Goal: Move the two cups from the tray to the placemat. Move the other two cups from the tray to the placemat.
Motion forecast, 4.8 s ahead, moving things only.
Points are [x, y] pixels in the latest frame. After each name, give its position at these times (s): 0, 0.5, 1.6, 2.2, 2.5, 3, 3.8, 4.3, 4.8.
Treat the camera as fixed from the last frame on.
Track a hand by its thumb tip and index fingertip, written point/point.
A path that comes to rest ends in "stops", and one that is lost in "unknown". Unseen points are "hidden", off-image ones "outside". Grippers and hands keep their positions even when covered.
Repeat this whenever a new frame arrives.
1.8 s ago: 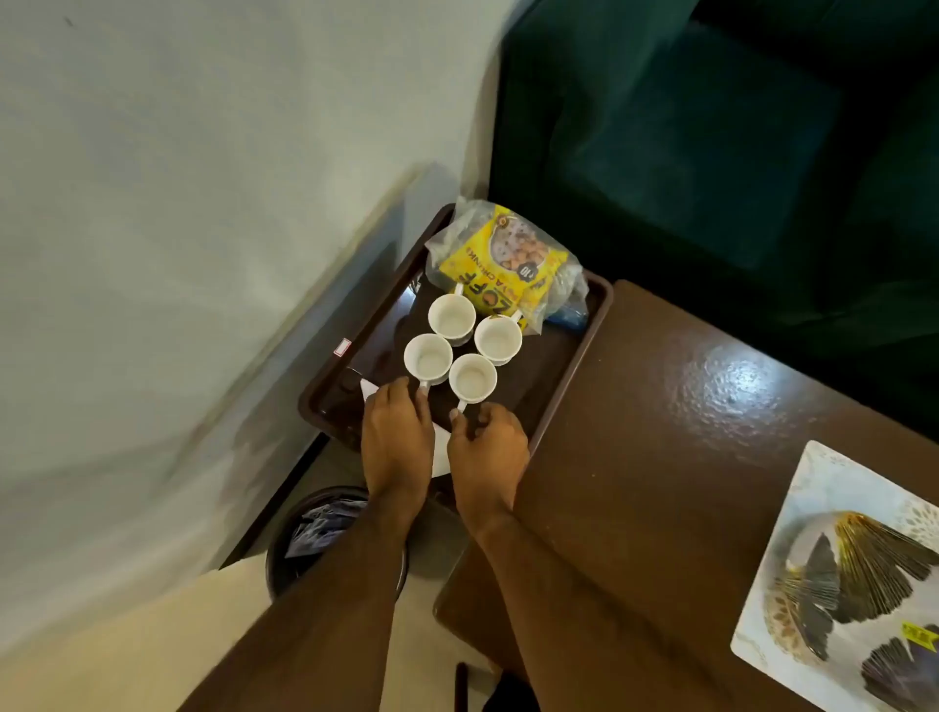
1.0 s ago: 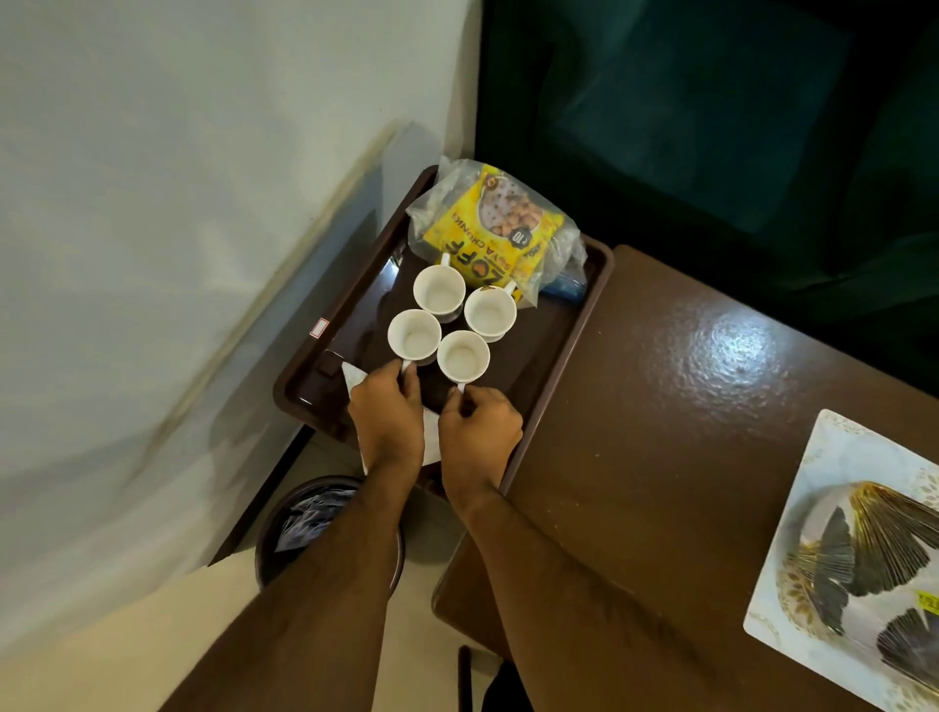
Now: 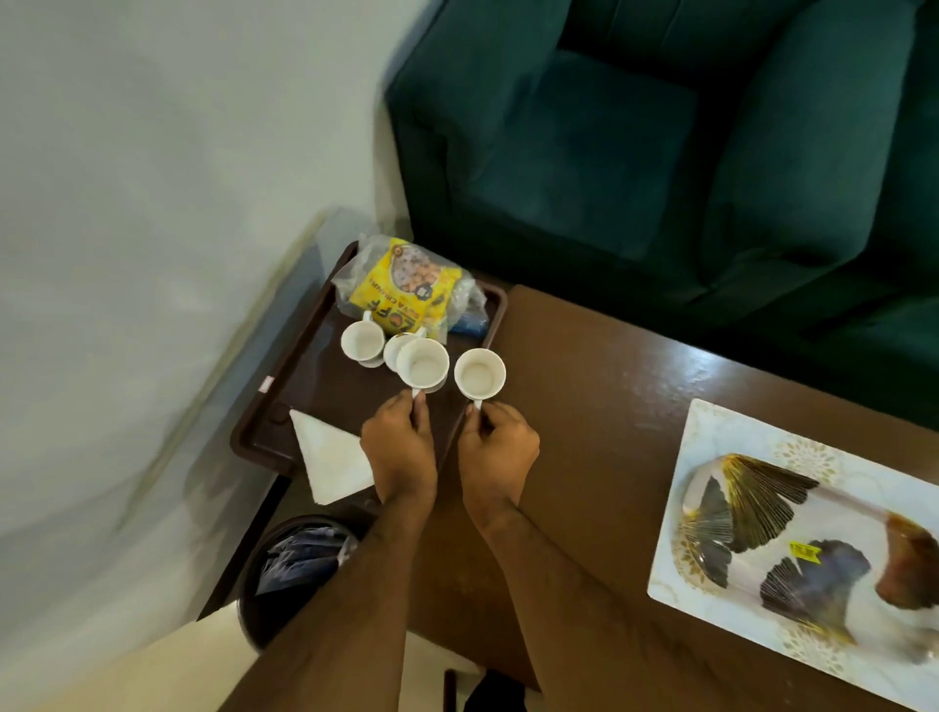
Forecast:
white cup: [423, 364] [654, 415] [814, 570] stops
white cup: [480, 374] [712, 435] [885, 605] stops
left hand: [413, 395]/[418, 418] [638, 443]/[638, 468] [804, 599]/[796, 608] [805, 604]/[798, 608] [809, 602]/[800, 604] [812, 602]/[799, 604] [833, 598]/[783, 555] [815, 515]/[769, 451] [609, 412]/[562, 348]
right hand: [480, 408]/[473, 430] [708, 468]/[697, 475] [872, 641]/[867, 652] [870, 635]/[864, 644] [866, 634]/[864, 650] [861, 633]/[857, 649] [876, 631]/outside [857, 556]/[933, 511] [658, 439]/[710, 379]

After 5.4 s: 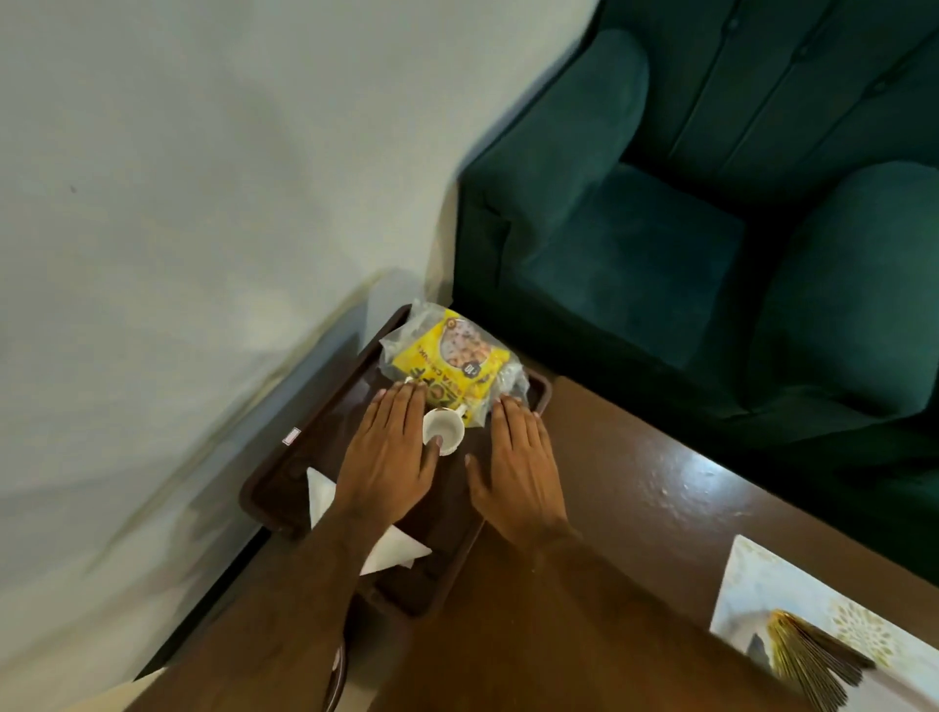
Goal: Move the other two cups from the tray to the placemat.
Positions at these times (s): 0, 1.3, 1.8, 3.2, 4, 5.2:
white cup: hidden [406, 415] [404, 422] [696, 512] [873, 673] [851, 685]
white cup: [443, 430] [443, 432] [445, 434] [770, 544] outside outside
left hand: [434, 441]/[417, 392] [395, 392]/[406, 383] [369, 420]/[377, 414] [691, 507]/[691, 500] [898, 663]/[875, 663] [843, 660]/[887, 642]
right hand: [468, 455]/[496, 400] [459, 433]/[458, 410] [468, 445]/[464, 425] [835, 583]/[820, 567] outside outside

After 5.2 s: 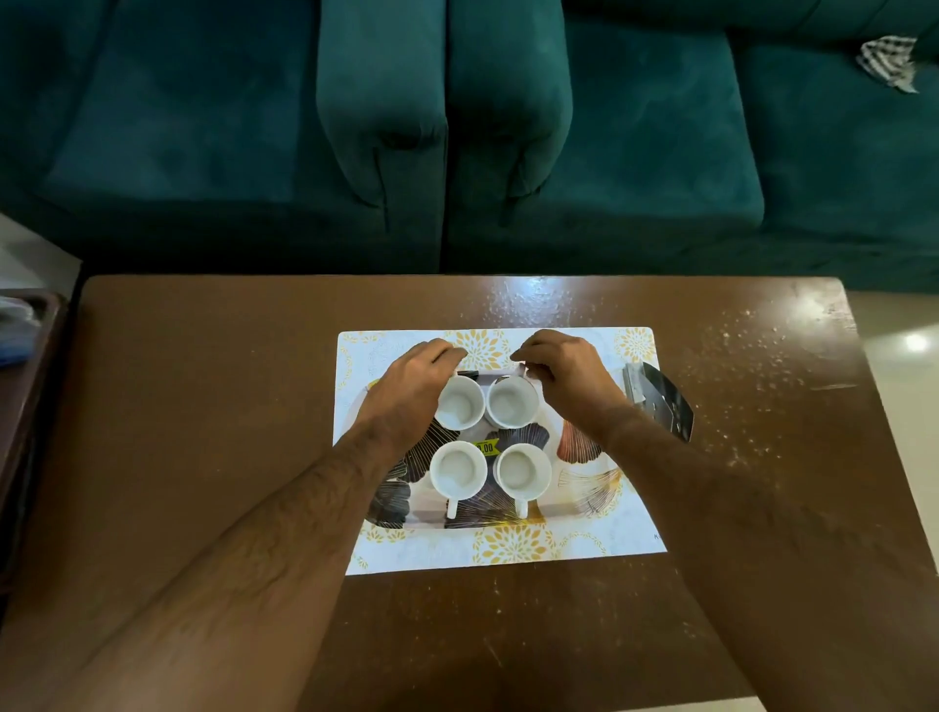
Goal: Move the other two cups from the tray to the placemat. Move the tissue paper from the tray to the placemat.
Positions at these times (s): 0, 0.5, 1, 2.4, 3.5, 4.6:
left hand: [424, 387]/[455, 349] [451, 419]/[446, 376] [459, 422]/[450, 375] [455, 419]/[446, 373] [20, 398]/outside outside
right hand: [539, 364]/[518, 354] [498, 426]/[525, 387] [513, 430]/[525, 381] [508, 428]/[533, 367] [89, 378]/[132, 288] outside

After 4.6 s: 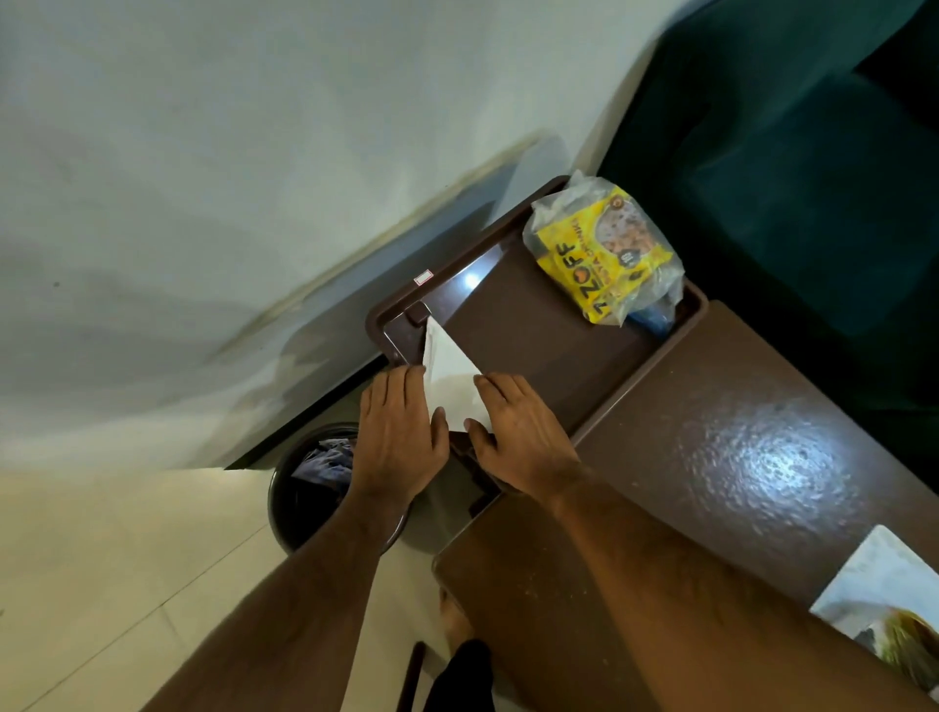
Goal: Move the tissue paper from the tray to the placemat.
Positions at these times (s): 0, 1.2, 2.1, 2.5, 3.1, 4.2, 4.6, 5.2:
folded white tissue paper: [452, 383] [458, 368] [503, 374] [503, 367] [622, 350] outside outside outside
left hand: [440, 418]/[418, 379] [451, 386]/[440, 362] [474, 395]/[481, 345] [480, 370]/[479, 346] [574, 342]/[593, 325] outside outside outside
right hand: [464, 422]/[476, 375] [453, 433]/[472, 378] [525, 409]/[529, 372] [525, 388]/[527, 372] [661, 387]/[657, 358] outside outside outside

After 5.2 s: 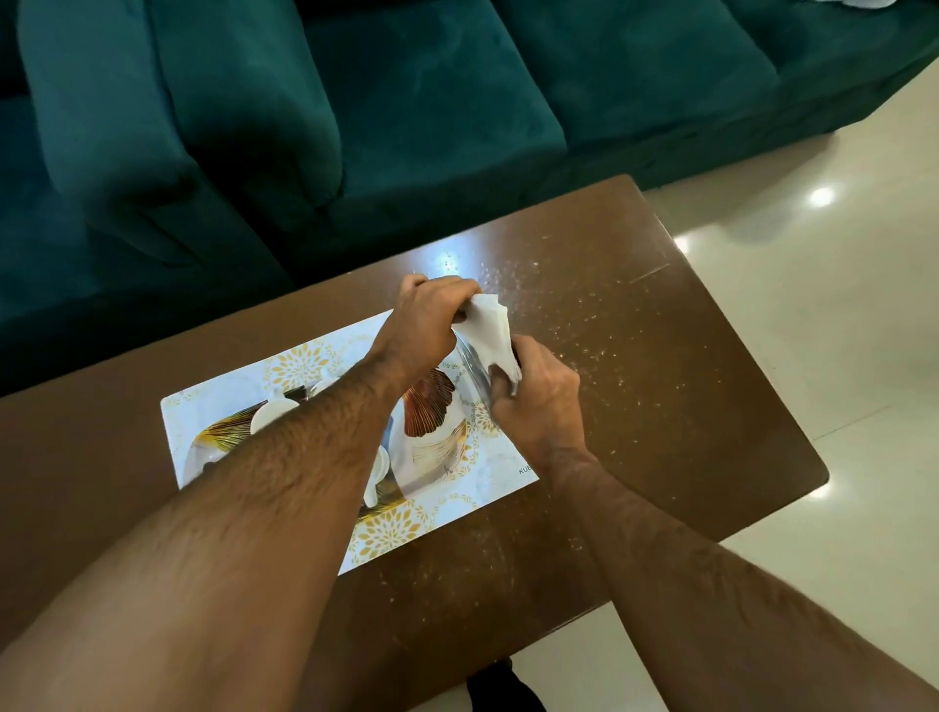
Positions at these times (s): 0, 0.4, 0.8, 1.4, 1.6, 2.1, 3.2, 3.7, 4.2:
left hand: [437, 316]/[469, 310] [440, 321]/[474, 317] [457, 308]/[471, 308] [451, 306]/[473, 304] [455, 306]/[476, 302] [444, 314]/[470, 301] [440, 316]/[436, 289] [292, 326]/[261, 279] [4, 412]/outside
right hand: [502, 368]/[505, 353] [501, 384]/[503, 366] [505, 382]/[507, 368] [499, 386]/[504, 363] [498, 392]/[508, 377] [501, 392]/[510, 389] [490, 361]/[515, 334] [352, 329]/[380, 271] [70, 386]/[95, 319]

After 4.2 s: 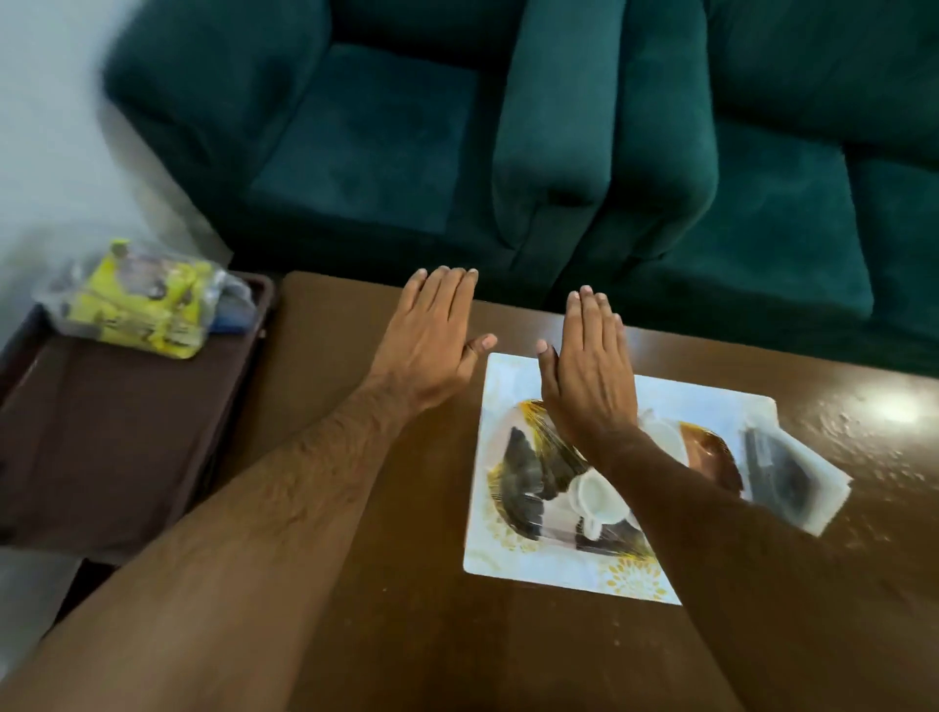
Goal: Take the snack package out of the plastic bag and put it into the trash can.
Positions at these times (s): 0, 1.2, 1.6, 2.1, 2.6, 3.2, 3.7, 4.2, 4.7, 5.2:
clear zip bag with yellow snack package: [144, 299] [144, 299] [137, 291] [106, 302] [125, 323] [95, 380] [104, 383] [61, 361] [20, 369] [147, 349]
left hand: [491, 329]/[465, 273] [109, 321]/[55, 297] [117, 313]/[65, 302] [67, 311]/[43, 303] [19, 304]/[4, 303] [110, 312]/[62, 301] [89, 367]/[40, 335] outside [49, 407]/[41, 413] outside
right hand: [548, 338]/[579, 297] [170, 328]/[189, 278] [151, 301]/[185, 269] [133, 264]/[158, 280] [130, 315]/[195, 266] [129, 324]/[127, 297] [126, 369]/[129, 351] [92, 306]/[72, 294] outside [165, 262]/[151, 262]

